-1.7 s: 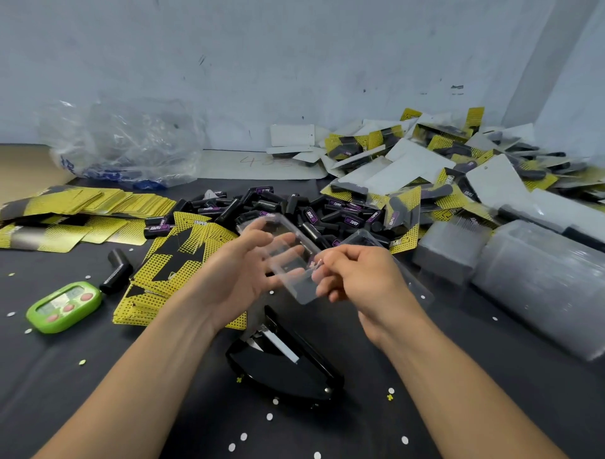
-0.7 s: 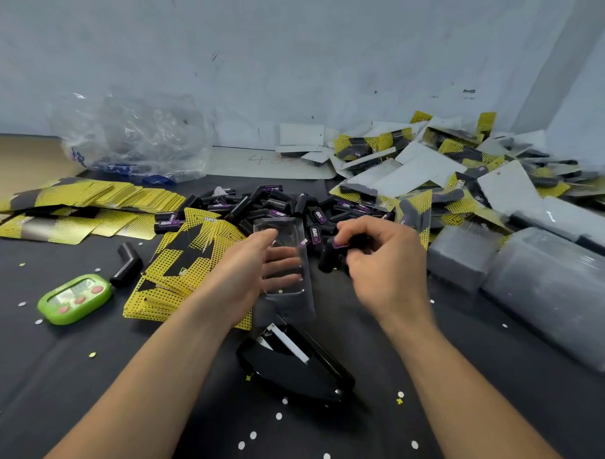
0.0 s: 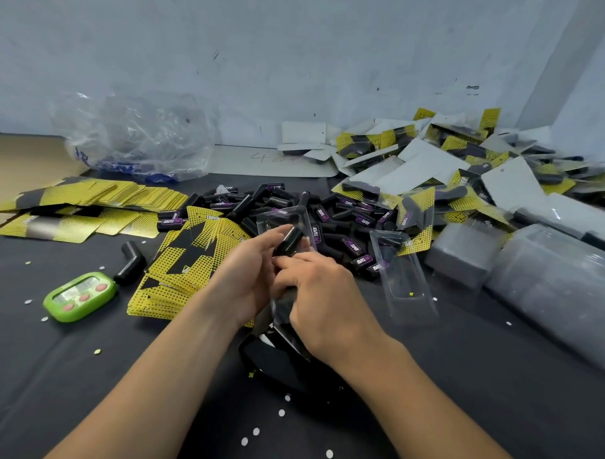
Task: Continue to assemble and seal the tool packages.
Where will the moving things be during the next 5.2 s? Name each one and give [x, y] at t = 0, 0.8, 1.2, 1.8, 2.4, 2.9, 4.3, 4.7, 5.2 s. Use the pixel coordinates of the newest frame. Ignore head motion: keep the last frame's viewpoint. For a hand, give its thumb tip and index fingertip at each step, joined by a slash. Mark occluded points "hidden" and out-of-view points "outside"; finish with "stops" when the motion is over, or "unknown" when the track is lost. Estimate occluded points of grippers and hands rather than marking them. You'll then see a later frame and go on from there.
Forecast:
clear plastic blister shell: [286, 248] [221, 216] [215, 217] [220, 219] [267, 228] [274, 221] [315, 238] [310, 230] [316, 221]
black angled tool with purple label: [290, 241] [213, 212] [206, 212] [200, 209] [242, 222] [267, 217] [316, 235] [312, 228] [316, 215]
yellow backing card with white back: hidden [239, 280] [226, 286] [303, 269] [297, 285] [307, 284] [339, 307] [331, 299] [328, 283]
left hand: [285, 239]/[301, 232] [202, 211]/[193, 188] [197, 209]/[196, 193] [193, 208]/[188, 192] [239, 223]/[241, 215] [268, 231]/[260, 205] [308, 265]/[290, 214] [296, 265]/[273, 207] [303, 262]/[285, 212]
right hand: [296, 294]/[272, 298] [242, 308]/[240, 282] [245, 304]/[233, 301] [348, 274]/[338, 260] [328, 308]/[318, 301] [325, 303]/[316, 299] [340, 286]/[343, 268] [335, 272]/[340, 280] [325, 278]/[341, 279]

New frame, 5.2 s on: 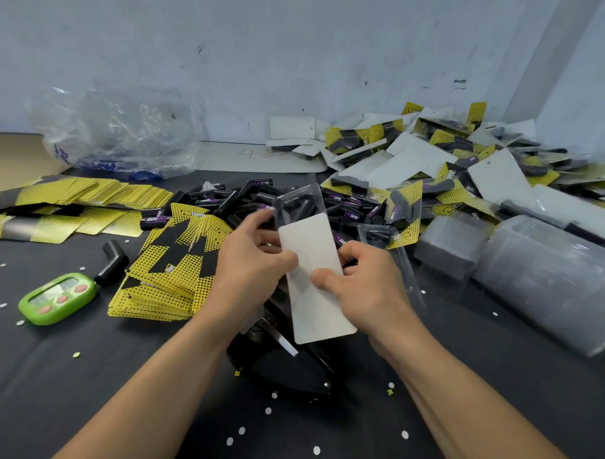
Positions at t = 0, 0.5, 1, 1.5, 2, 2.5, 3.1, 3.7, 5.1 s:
clear plastic blister shell: [302, 216] [306, 215] [317, 215] [316, 213] [308, 211] [304, 266] [303, 251] [305, 256] [281, 224]
black angled tool with purple label: [302, 210] [308, 213] [319, 211] [318, 209] hidden hidden [309, 251] [303, 248] [278, 225]
yellow backing card with white back: [316, 278] [322, 282] [324, 278] [326, 272] [323, 270] [306, 266] [299, 249] [305, 256] [281, 224]
black stapler: [281, 361] [281, 361] [281, 361] [281, 361] [281, 361] [281, 361] [281, 361] [281, 361] [335, 314]
left hand: [290, 257]/[271, 207] [289, 263]/[292, 234] [311, 302]/[307, 214] [315, 275]/[306, 230] [312, 249]/[304, 252] [286, 237]/[283, 228] [299, 223]/[296, 237] [294, 244]/[292, 235] [271, 220]/[276, 203]
right hand: [312, 273]/[328, 274] [318, 276]/[334, 277] [325, 267]/[339, 283] [324, 290]/[317, 278] [326, 273]/[325, 288] [319, 293]/[327, 311] [326, 301]/[337, 309] [327, 292]/[332, 284] [319, 337]/[320, 289]

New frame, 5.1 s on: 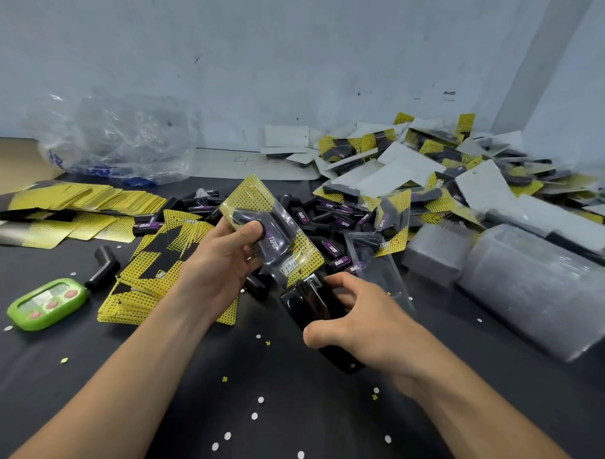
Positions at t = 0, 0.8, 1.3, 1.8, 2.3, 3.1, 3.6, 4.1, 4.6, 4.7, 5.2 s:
clear plastic blister shell: [270, 232] [273, 231] [281, 234] [281, 235] [281, 235] [287, 239] [435, 211] stops
clear plastic blister shell: [378, 268] [378, 268] [378, 268] [378, 268] [378, 268] [378, 268] [378, 268] [334, 234] [276, 241] [270, 235] [265, 240]
black angled tool with purple label: [268, 233] [269, 234] [279, 240] [279, 243] [281, 242] [286, 245] [435, 209] stops
yellow backing card with white back: [270, 232] [273, 231] [281, 234] [281, 235] [281, 235] [287, 239] [436, 214] stops
black stapler: [321, 320] [321, 320] [319, 320] [320, 319] [320, 321] [313, 345] stops
left hand: [261, 227]/[267, 210] [262, 228]/[267, 211] [273, 235]/[277, 218] [273, 234]/[276, 216] [272, 233]/[276, 216] [279, 230]/[286, 224] [244, 251]/[253, 234] [257, 253]/[269, 244] [291, 238]/[291, 242] [275, 230]/[288, 234] [255, 216]/[293, 235]
right hand: [305, 343]/[307, 296] [307, 343]/[308, 292] [306, 339]/[304, 293] [302, 330]/[302, 289] [297, 322]/[303, 292] [307, 275]/[322, 291] [356, 245]/[349, 240] [365, 247]/[346, 233] [322, 239]/[310, 219] [339, 255]/[338, 226] [336, 286]/[336, 272]

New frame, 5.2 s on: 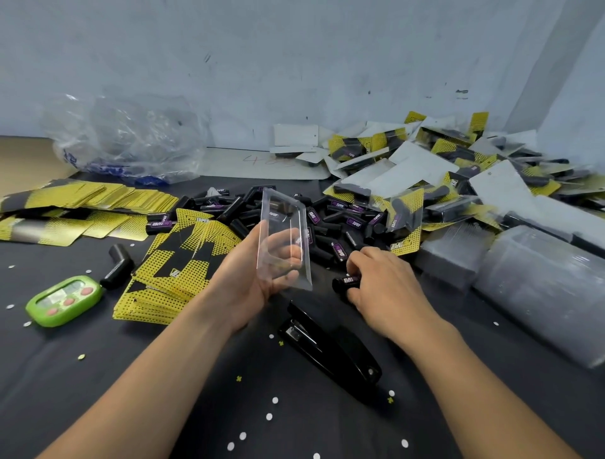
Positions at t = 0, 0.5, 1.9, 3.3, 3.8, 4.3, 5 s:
clear plastic blister shell: [285, 239] [289, 249] [278, 269] [269, 241] [180, 204] [166, 207] [202, 213]
black angled tool with purple label: [348, 282] [340, 228] [296, 263] [282, 245] [218, 199] [211, 196] [235, 206]
yellow backing card with white back: hidden hidden hidden hidden [228, 299] [218, 296] [334, 213]
left hand: [268, 216]/[306, 235] [279, 224]/[315, 243] [298, 249]/[313, 245] [284, 237]/[312, 250] [211, 201]/[236, 195] [197, 202]/[221, 195] [219, 206]/[253, 206]
right hand: [348, 286]/[349, 272] [351, 221]/[338, 222] [305, 244]/[306, 240] [280, 251]/[288, 264] [237, 304]/[242, 272] [233, 324]/[225, 325] [350, 262]/[353, 226]

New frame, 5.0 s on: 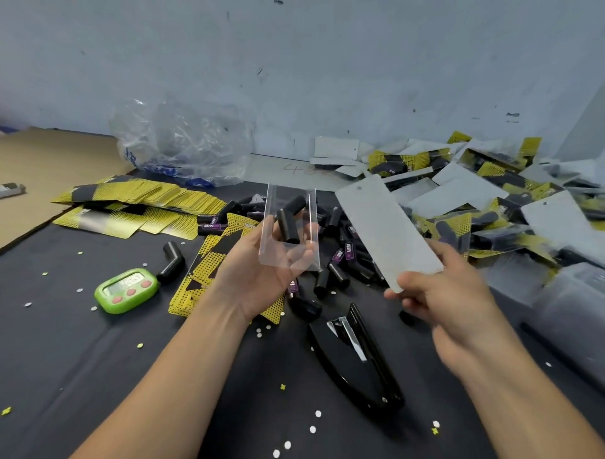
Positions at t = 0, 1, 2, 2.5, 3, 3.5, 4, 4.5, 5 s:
clear plastic blister shell: [289, 228] [314, 245] [326, 237] [335, 234] [342, 237] [341, 237] [353, 235] [341, 243] [333, 247]
black angled tool with purple label: [289, 217] [315, 239] [325, 229] [331, 231] [338, 238] [339, 242] [345, 239] [332, 241] hidden
yellow backing card with white back: [388, 233] [375, 298] [354, 354] [368, 337] [376, 339] [379, 343] [378, 327] [369, 319] [353, 295]
left hand: [274, 216]/[306, 218] [302, 236]/[332, 245] [316, 231]/[344, 234] [312, 232]/[339, 240] [334, 266]/[335, 244] [329, 284]/[336, 251] [341, 284]/[342, 242] [338, 256]/[337, 230] [331, 247]/[331, 232]
right hand: [400, 283]/[406, 247] [396, 255]/[385, 240] [330, 286]/[321, 304] [352, 276]/[342, 284] [366, 284]/[360, 299] [367, 280]/[376, 305] [358, 282]/[363, 301] [347, 286]/[358, 313] [348, 293]/[352, 315]

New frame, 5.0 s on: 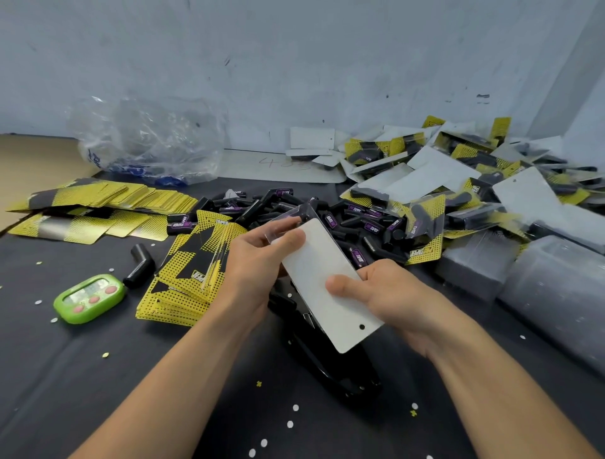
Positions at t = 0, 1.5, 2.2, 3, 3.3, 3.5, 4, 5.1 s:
clear plastic blister shell: [304, 237] [318, 275] [343, 252] [342, 250] [353, 243] [323, 242] [306, 253] [292, 219]
black angled tool with purple label: hidden hidden hidden hidden hidden [327, 241] [306, 238] [287, 214]
yellow backing card with white back: [327, 284] [318, 276] [344, 254] [342, 250] [353, 242] [323, 249] [306, 253] [292, 219]
black stapler: [331, 358] [331, 358] [331, 358] [331, 358] [331, 358] [331, 358] [331, 358] [345, 316]
left hand: [303, 237]/[302, 222] [279, 227]/[282, 221] [290, 244]/[286, 225] [287, 248]/[286, 231] [278, 237]/[273, 236] [295, 227]/[322, 254] [307, 249]/[316, 251] [288, 230]/[294, 212]
right hand: [322, 283]/[327, 304] [337, 298]/[335, 303] [368, 247]/[367, 242] [371, 252]/[372, 253] [377, 255]/[379, 260] [357, 258]/[362, 272] [328, 270]/[335, 278] [320, 325]/[328, 283]

